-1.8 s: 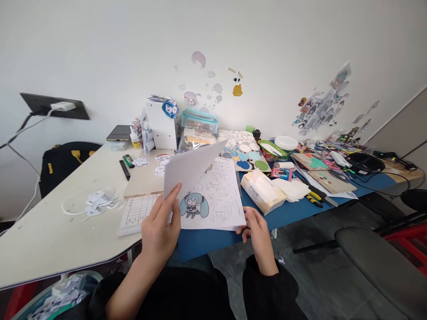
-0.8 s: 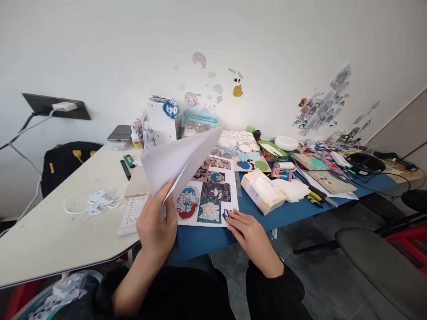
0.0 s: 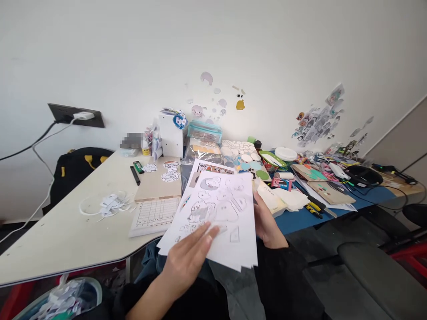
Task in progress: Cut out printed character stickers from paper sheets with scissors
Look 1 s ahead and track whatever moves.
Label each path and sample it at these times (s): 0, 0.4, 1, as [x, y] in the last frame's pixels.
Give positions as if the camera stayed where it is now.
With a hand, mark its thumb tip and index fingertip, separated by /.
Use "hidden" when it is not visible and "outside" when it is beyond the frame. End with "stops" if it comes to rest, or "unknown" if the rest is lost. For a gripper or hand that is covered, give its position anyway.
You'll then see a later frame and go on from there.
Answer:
stack of line-drawing sheets: [217, 218] [214, 231] [238, 167]
left hand: [204, 247]/[211, 238] [204, 284]/[215, 245] [201, 171]/[205, 167]
right hand: [251, 191]/[232, 198] [233, 219]/[230, 215] [252, 185]/[255, 171]

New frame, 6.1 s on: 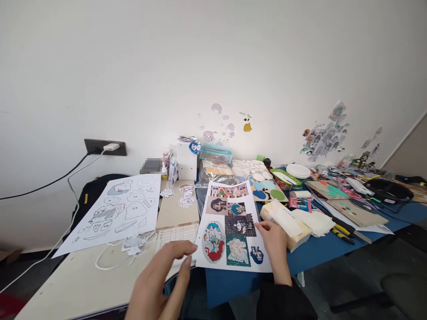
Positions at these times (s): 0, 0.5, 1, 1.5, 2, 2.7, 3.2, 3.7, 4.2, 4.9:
color-printed character sheet: [231, 226] [237, 211] [207, 205] [223, 221] [225, 213] [227, 191] [226, 203] [227, 206] [226, 204] [225, 229]
sheets with black shapes and gingerbread print: hidden hidden [246, 230] [253, 239] [250, 210] [237, 201] [238, 192] [239, 194] [240, 193] [231, 197]
right hand: [257, 222]/[258, 227] [273, 229]/[272, 235] [267, 231]/[264, 228] [260, 216]/[257, 217] [252, 206]/[248, 206] [229, 240]/[227, 229] [240, 232]/[237, 225] [245, 232]/[242, 222] [245, 236]/[241, 218] [284, 313]/[282, 296]

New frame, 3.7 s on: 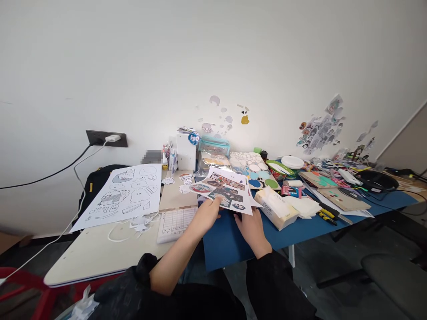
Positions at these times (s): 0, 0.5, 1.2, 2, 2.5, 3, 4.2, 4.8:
color-printed character sheet: [223, 190] [222, 188] [221, 210] [209, 202] [222, 224] [223, 233] [229, 228] [230, 217]
black-handled scissors: hidden hidden [272, 268] [246, 243] [250, 271] [254, 271] [258, 277] [271, 252]
left hand: [221, 195]/[225, 199] [221, 193]/[224, 198] [216, 223]/[217, 224] [176, 212]/[174, 205] [193, 229]/[178, 207] [197, 237]/[198, 222] [188, 233]/[192, 223] [181, 225]/[184, 214]
right hand: [239, 214]/[237, 206] [239, 218]/[236, 203] [268, 274]/[268, 262] [236, 238]/[237, 216] [241, 256]/[246, 236] [248, 258]/[257, 242] [250, 262]/[262, 245] [261, 246]/[267, 223]

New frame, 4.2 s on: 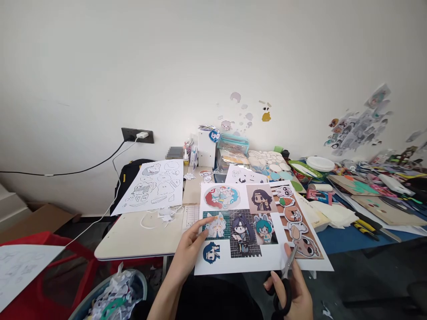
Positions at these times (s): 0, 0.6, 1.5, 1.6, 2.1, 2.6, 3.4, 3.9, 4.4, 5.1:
color-printed character sheet: [252, 228] [254, 217] [247, 189] [247, 181] [243, 175] [248, 188] [260, 199] [263, 201] [263, 201] [266, 202]
black-handled scissors: [284, 283] [300, 259] [337, 216] [326, 247] [255, 261] [256, 261] [265, 264] [268, 266] [267, 268] [271, 269]
left hand: [212, 228]/[215, 218] [207, 220]/[208, 208] [228, 208]/[233, 193] [230, 204]/[232, 188] [232, 201]/[227, 182] [233, 203]/[227, 181] [244, 208]/[241, 183] [247, 211]/[242, 184] [245, 212]/[243, 185] [247, 214]/[247, 187]
right hand: [275, 266]/[286, 249] [289, 250]/[294, 227] [316, 211]/[315, 198] [307, 240]/[305, 231] [244, 266]/[242, 255] [241, 259]/[238, 247] [247, 258]/[245, 251] [248, 262]/[248, 243] [246, 261]/[250, 228] [250, 274]/[249, 248]

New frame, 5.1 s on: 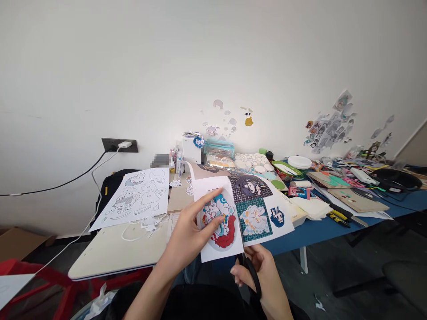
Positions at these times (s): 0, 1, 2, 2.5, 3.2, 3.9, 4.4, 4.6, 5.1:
color-printed character sheet: [240, 202] [250, 206] [240, 207] [245, 207] [245, 207] [249, 208] [256, 212] [261, 210] [278, 203]
black-handled scissors: [248, 265] [267, 261] [272, 266] [272, 264] [268, 265] [269, 260] [270, 256] [269, 255] [274, 261]
left hand: [223, 215]/[222, 189] [233, 215]/[228, 191] [230, 222]/[229, 196] [235, 226]/[230, 198] [233, 227]/[228, 198] [238, 237]/[237, 206] [242, 249]/[236, 204] [241, 251]/[234, 201] [237, 260]/[242, 204]
right hand: [227, 272]/[230, 249] [263, 264]/[250, 266] [271, 271]/[252, 267] [266, 267]/[247, 261] [250, 276]/[243, 259] [252, 268]/[244, 254] [256, 270]/[248, 257] [258, 274]/[250, 260] [260, 282]/[253, 262]

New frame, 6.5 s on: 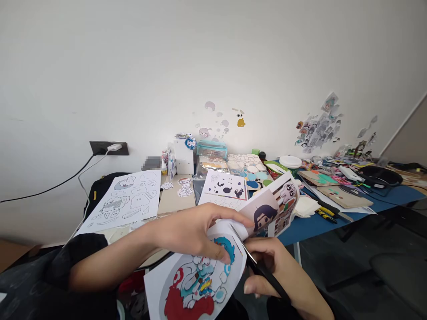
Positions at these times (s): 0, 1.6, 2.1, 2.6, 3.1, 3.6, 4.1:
color-printed character sheet: [270, 212] hidden hidden [277, 230] [246, 214] [234, 224] [193, 193]
black-handled scissors: [254, 263] hidden hidden [330, 216] [328, 193] [303, 174] [261, 268]
oval red-and-teal character cutout: hidden [165, 251] [163, 209] [160, 211] [154, 213] [154, 213] hidden
left hand: [231, 264]/[255, 228] [187, 221]/[192, 208] [164, 196]/[161, 192] [179, 200]/[181, 193] [212, 215]/[212, 196] [223, 214]/[225, 221] [197, 193]/[196, 218]

